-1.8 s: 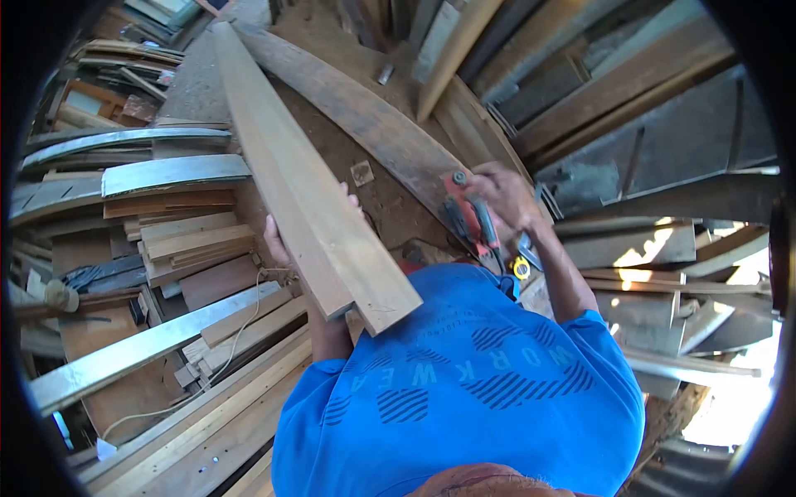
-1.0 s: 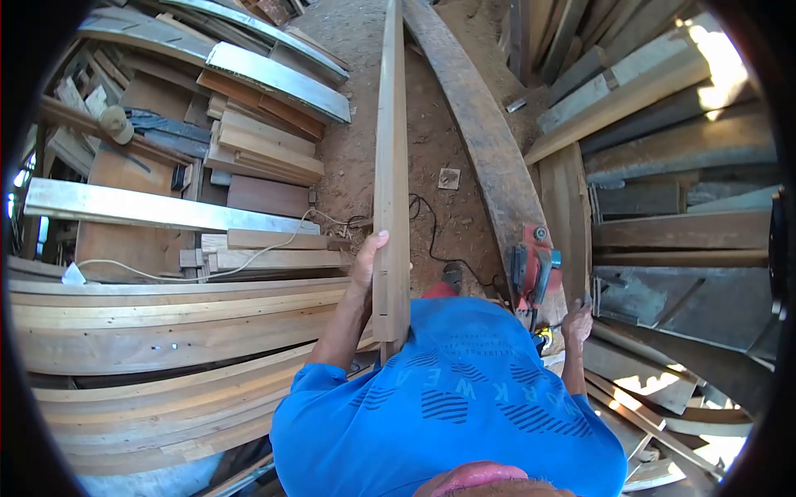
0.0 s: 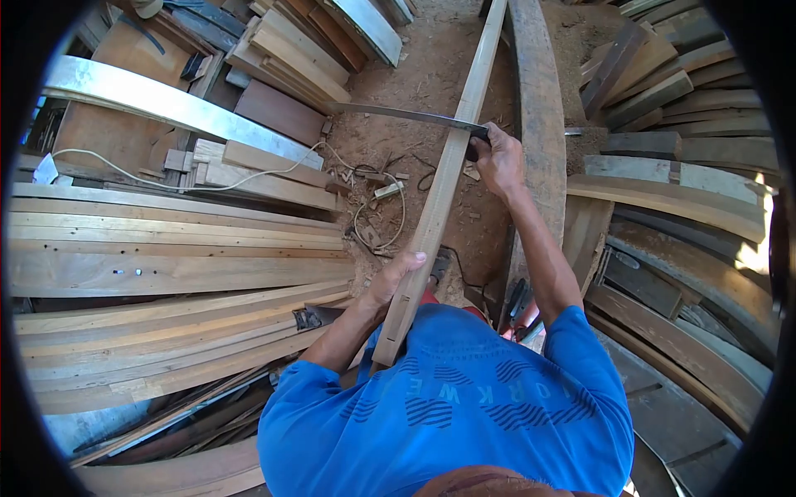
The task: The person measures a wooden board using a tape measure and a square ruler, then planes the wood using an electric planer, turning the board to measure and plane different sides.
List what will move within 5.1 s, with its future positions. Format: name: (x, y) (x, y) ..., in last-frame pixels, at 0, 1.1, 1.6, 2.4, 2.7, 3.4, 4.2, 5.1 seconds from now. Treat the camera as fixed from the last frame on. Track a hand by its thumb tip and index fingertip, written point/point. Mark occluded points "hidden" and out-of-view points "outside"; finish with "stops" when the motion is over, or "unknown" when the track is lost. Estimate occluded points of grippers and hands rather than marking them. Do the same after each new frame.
long light wooden board: (448, 176) (463, 150) (469, 112) (490, 173) (572, 288) (674, 414) hidden hidden
metal try square with dark handle: (420, 117) (448, 69) (551, 188) stops
left hand: (421, 256)/(435, 250) (432, 257)/(435, 230) (411, 249)/(429, 253) (398, 224)/(485, 230) (520, 240)/(606, 264) (683, 388)/(714, 415) unknown
right hand: (476, 141)/(477, 135) (497, 103)/(497, 96) (541, 215)/(539, 217) (481, 281)/(514, 236) (583, 342)/(619, 310) (641, 493)/(694, 461) unknown

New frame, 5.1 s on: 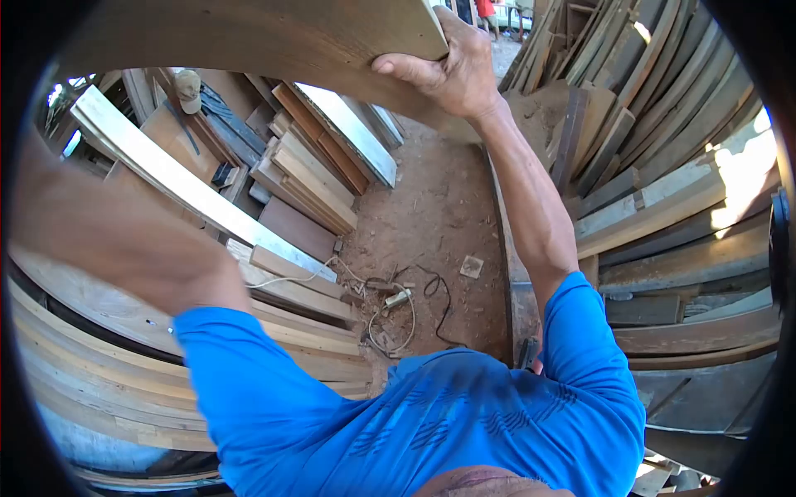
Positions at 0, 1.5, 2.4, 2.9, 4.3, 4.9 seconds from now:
long light wooden board: (298, 35) (450, 157) (468, 218) (464, 214) (482, 225) (493, 232)
right hand: (373, 73)/(405, 23) (459, 150)/(438, 169) (474, 234)/(453, 242) (461, 256)/(453, 266) (446, 283)/(475, 278) (474, 297)/(486, 292)

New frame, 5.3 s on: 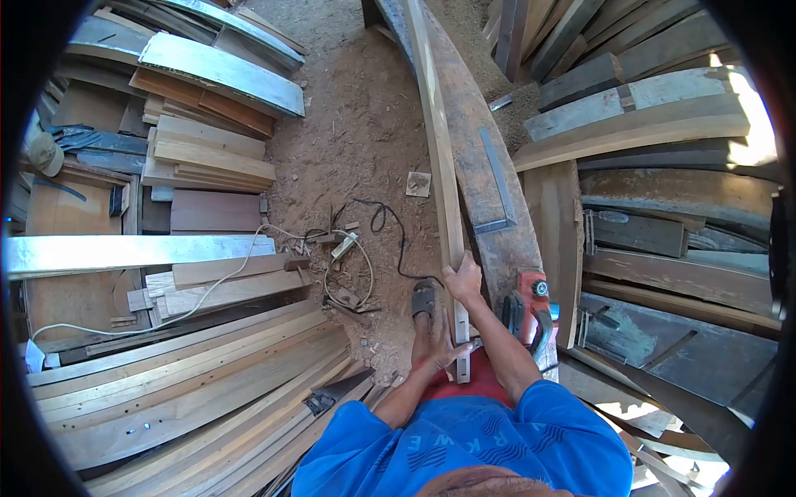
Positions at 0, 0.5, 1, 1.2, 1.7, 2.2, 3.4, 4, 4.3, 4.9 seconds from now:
long light wooden board: (442, 168) (433, 159) (373, 197) (374, 198) (353, 216) (360, 242) (372, 237) (361, 301) (394, 338) (432, 488)
metal try square with dark handle: (498, 183) (498, 183) (497, 178) (494, 181) (502, 182) (313, 209) (324, 286) (295, 375) (302, 386) (728, 256)
left hand: (474, 349)/(444, 310) (472, 341)/(453, 309) (372, 340)/(398, 323) (362, 340)/(397, 315) (342, 362)/(371, 337) (376, 388)/(386, 353) (366, 361)/(400, 344) (344, 400)/(407, 374) (365, 430)/(439, 378) (390, 491)/(486, 470)
right hand: (448, 268)/(463, 256) (437, 243)/(455, 237) (494, 216)/(521, 212) (499, 217)/(520, 213) (494, 183)/(498, 171) (392, 241)/(394, 234) (400, 300)/(398, 293) (407, 418)/(401, 410) (445, 442)/(437, 437) (635, 449)/(624, 443)

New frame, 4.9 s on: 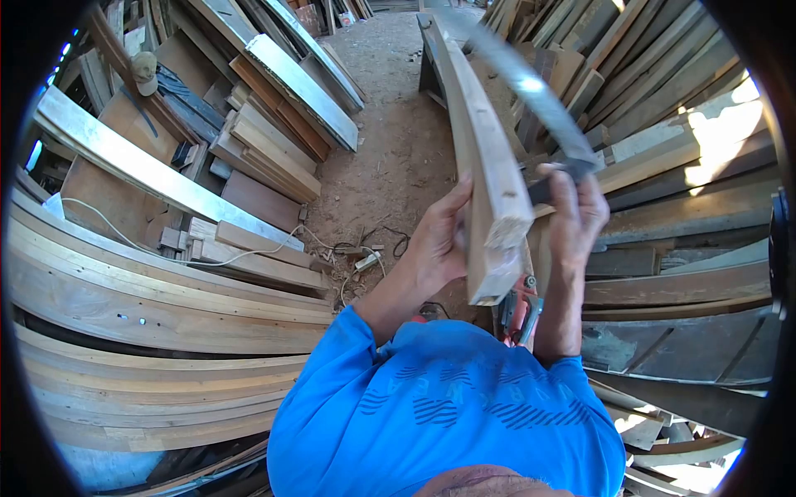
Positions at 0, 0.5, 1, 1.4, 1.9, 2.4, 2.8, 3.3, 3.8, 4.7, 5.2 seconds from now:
long light wooden board: (480, 137) (530, 108) (523, 108) (492, 92) (482, 89) (545, 111) (541, 111) (533, 136) (516, 157) (521, 206) (527, 205)
metal try square with dark handle: (537, 97) (578, 273) (547, 344) (547, 341) (546, 340) (544, 338) (545, 339) (553, 330) (562, 319) stops
red and teal electric planer: (521, 311) (521, 311) (521, 311) (521, 311) (521, 311) (521, 311) (521, 311) (521, 311) (521, 311) (545, 282) (572, 279)
left hand: (460, 175)/(497, 178) (514, 113)/(544, 116) (510, 120)/(545, 122) (492, 115)/(526, 114) (496, 115)/(527, 114) (532, 104)/(554, 107) (522, 107)/(554, 109) (498, 234)/(520, 242) (499, 252)/(500, 254) (501, 270)/(485, 250) (508, 267)/(492, 247)
right hand: (560, 173)/(551, 169) (579, 286)/(573, 294) (531, 369)/(534, 369) (527, 365)/(532, 363) (523, 369)/(531, 365) (526, 368)/(530, 362) (534, 359)/(544, 352) (535, 267)/(534, 250) (496, 301)/(507, 296) (526, 319)/(529, 317) (555, 318)/(555, 318)

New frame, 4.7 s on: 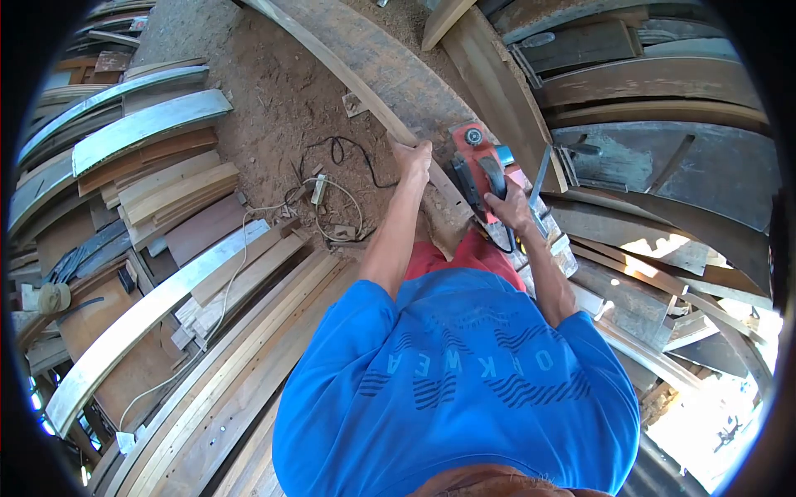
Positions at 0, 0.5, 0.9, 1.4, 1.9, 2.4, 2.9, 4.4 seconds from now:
long light wooden board: (367, 99) (377, 88) (380, 108) (372, 119) stops
red and teal electric planer: (480, 171) (512, 182) (502, 204) (462, 202) (355, 107) (335, 81) (472, 215) outside
left hand: (429, 144)/(397, 129) (435, 134)/(403, 120) (459, 190)/(449, 172) (494, 274)/(496, 266) (441, 248)/(437, 246) (409, 238)/(405, 234) (416, 267)/(413, 256) (285, 167)/(281, 162)
right hand: (491, 195)/(496, 184) (523, 205)/(525, 195) (511, 216)/(508, 200) (487, 221)/(485, 222) (399, 119)/(414, 133) (341, 59)/(363, 78) (492, 240)/(491, 232) outside/(270, 6)

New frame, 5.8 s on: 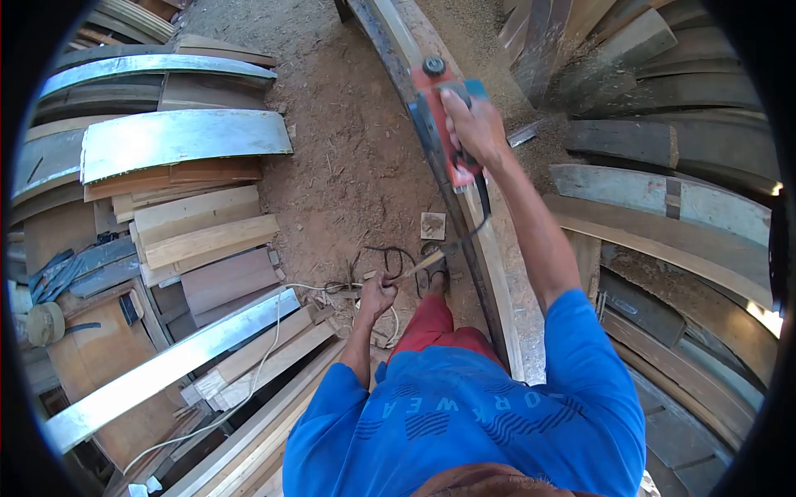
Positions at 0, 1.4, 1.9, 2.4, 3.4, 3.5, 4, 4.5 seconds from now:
long light wooden board: (473, 211) (455, 160) (428, 91) (459, 190) (493, 282) stops
red and teal electric planer: (445, 124) (400, 29) (454, 77) (571, 326) (553, 422) (556, 426) (543, 454) (547, 440)
left hand: (394, 286)/(389, 277) (420, 123)/(414, 121) (419, 118)/(408, 120) (472, 185)/(456, 170) (499, 398)/(491, 379) (496, 399)/(489, 379) (474, 405)/(466, 382) (521, 403)/(498, 376)
right hand: (445, 92)/(448, 118) (396, 11)/(403, 30) (485, 68)/(469, 86) (586, 334)/(572, 328) (569, 426)/(558, 416) (570, 429)/(557, 424) (557, 454)/(554, 443) (553, 441)/(550, 436)

